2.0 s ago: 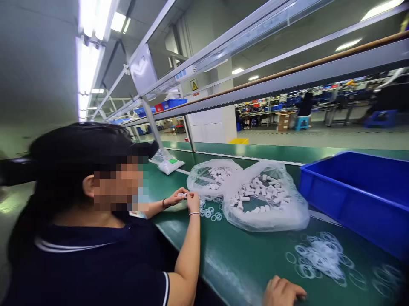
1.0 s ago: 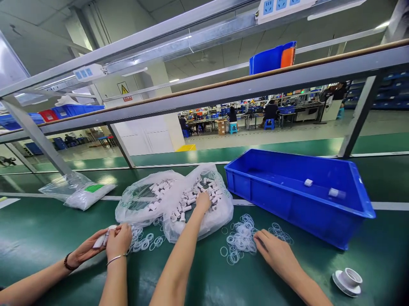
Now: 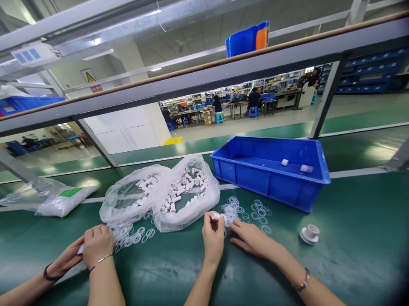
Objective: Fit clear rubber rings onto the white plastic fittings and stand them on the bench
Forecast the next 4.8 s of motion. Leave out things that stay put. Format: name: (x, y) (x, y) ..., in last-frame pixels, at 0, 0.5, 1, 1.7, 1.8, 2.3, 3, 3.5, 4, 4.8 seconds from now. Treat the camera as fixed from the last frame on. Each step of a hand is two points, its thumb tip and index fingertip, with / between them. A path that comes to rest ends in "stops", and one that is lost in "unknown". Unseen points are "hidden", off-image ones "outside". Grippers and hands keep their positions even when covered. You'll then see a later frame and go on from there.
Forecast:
white plastic fitting: (215, 218) (216, 220) (273, 266) (280, 281) (283, 282) (280, 302) (186, 251) stops
clear rubber ring: hidden outside (295, 288) (287, 278) (288, 278) (282, 297) hidden hidden hidden hidden
clear rubber ring: hidden hidden hidden hidden hidden hidden hidden hidden (266, 209) (254, 226)
left hand: (222, 218)/(219, 218) (223, 220)/(220, 221) (275, 267)/(267, 255) (288, 285)/(280, 269) (287, 285)/(280, 271) (266, 296)/(266, 288) (147, 217)/(155, 216) (182, 239)/(195, 234) unknown
right hand: (234, 240)/(232, 237) (281, 266)/(281, 273) (297, 280)/(299, 288) (298, 287)/(296, 295) (296, 281)/(296, 290) (284, 290)/(284, 295) (264, 221)/(267, 227) (261, 212)/(263, 216) (264, 206)/(266, 211) (256, 224)/(263, 232)

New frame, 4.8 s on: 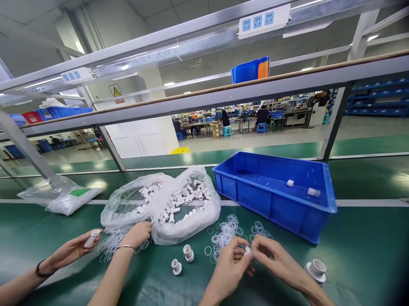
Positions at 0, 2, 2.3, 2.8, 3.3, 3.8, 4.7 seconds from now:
white plastic fitting: (247, 252) (158, 265) stops
white plastic fitting: hidden hidden (183, 211) (247, 255) (241, 256) (245, 259) (152, 294)
left hand: (252, 253)/(250, 248) (178, 213)/(174, 211) (184, 209)/(183, 199) (253, 261)/(242, 249) (248, 258)/(246, 249) (247, 254)/(244, 251) (130, 247)/(133, 227)

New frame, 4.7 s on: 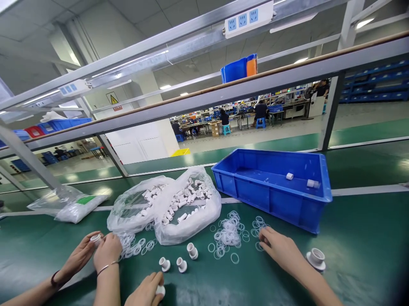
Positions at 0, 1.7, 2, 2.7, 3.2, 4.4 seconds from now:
white plastic fitting: hidden hidden (245, 245) (248, 249) (208, 279) hidden
right hand: (266, 241)/(264, 243) (252, 235)/(254, 243) (251, 238)/(256, 249) (250, 243)/(248, 244) (265, 237)/(265, 242) (262, 230)/(263, 233)

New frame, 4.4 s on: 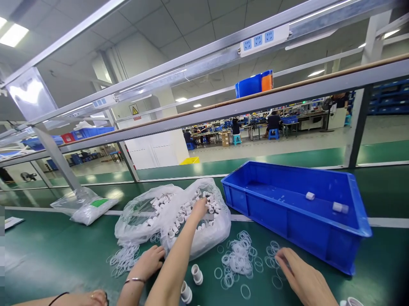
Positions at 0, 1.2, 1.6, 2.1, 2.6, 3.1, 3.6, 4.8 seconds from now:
white plastic fitting: hidden (262, 276) (266, 291) hidden hidden hidden hidden hidden
clear rubber ring: hidden (264, 269) (267, 280) hidden hidden hidden hidden hidden
left hand: (179, 251)/(175, 254) (264, 272)/(260, 267) (266, 280)/(265, 283) (151, 253)/(152, 261) (172, 242)/(172, 248) (208, 210)/(212, 208) unknown
right hand: (278, 260)/(279, 263) (266, 269)/(272, 280) (271, 278)/(270, 284) (283, 276)/(279, 276) (281, 275)/(280, 280) (279, 265)/(278, 272) (278, 259)/(276, 265) (263, 271)/(271, 283)

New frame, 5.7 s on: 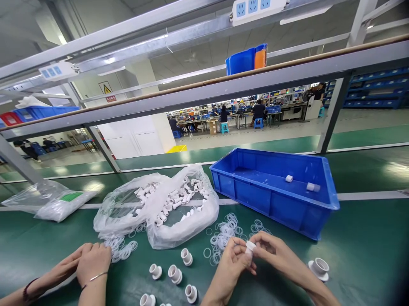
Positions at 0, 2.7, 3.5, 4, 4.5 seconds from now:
white plastic fitting: (249, 250) hidden (143, 263) stops
white plastic fitting: hidden (192, 186) (249, 248) (248, 253) (249, 262)
clear rubber ring: hidden hidden (251, 245) (250, 246) (252, 253)
left hand: (251, 252)/(246, 249) (201, 187)/(200, 183) (255, 247)/(251, 241) (248, 246)/(247, 246) (234, 243)/(242, 251)
right hand: (253, 246)/(250, 250) (267, 235)/(264, 235) (256, 245)/(260, 256) (253, 246)/(250, 248) (255, 251)/(256, 259)

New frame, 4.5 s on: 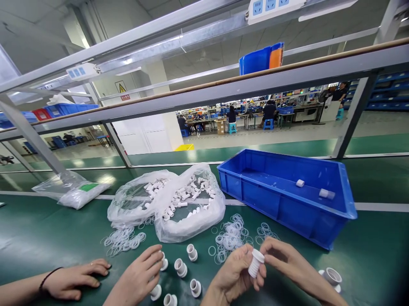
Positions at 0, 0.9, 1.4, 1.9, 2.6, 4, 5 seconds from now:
white plastic fitting: (256, 263) (162, 234) (143, 284) (142, 282) stops
white plastic fitting: hidden hidden hidden hidden (220, 224) (256, 259) (251, 256)
left hand: (240, 243)/(248, 252) (165, 237)/(172, 233) (138, 284)/(146, 275) (183, 208)/(183, 205) (224, 225)/(220, 221) (261, 260)/(255, 245) (258, 258)/(255, 250)

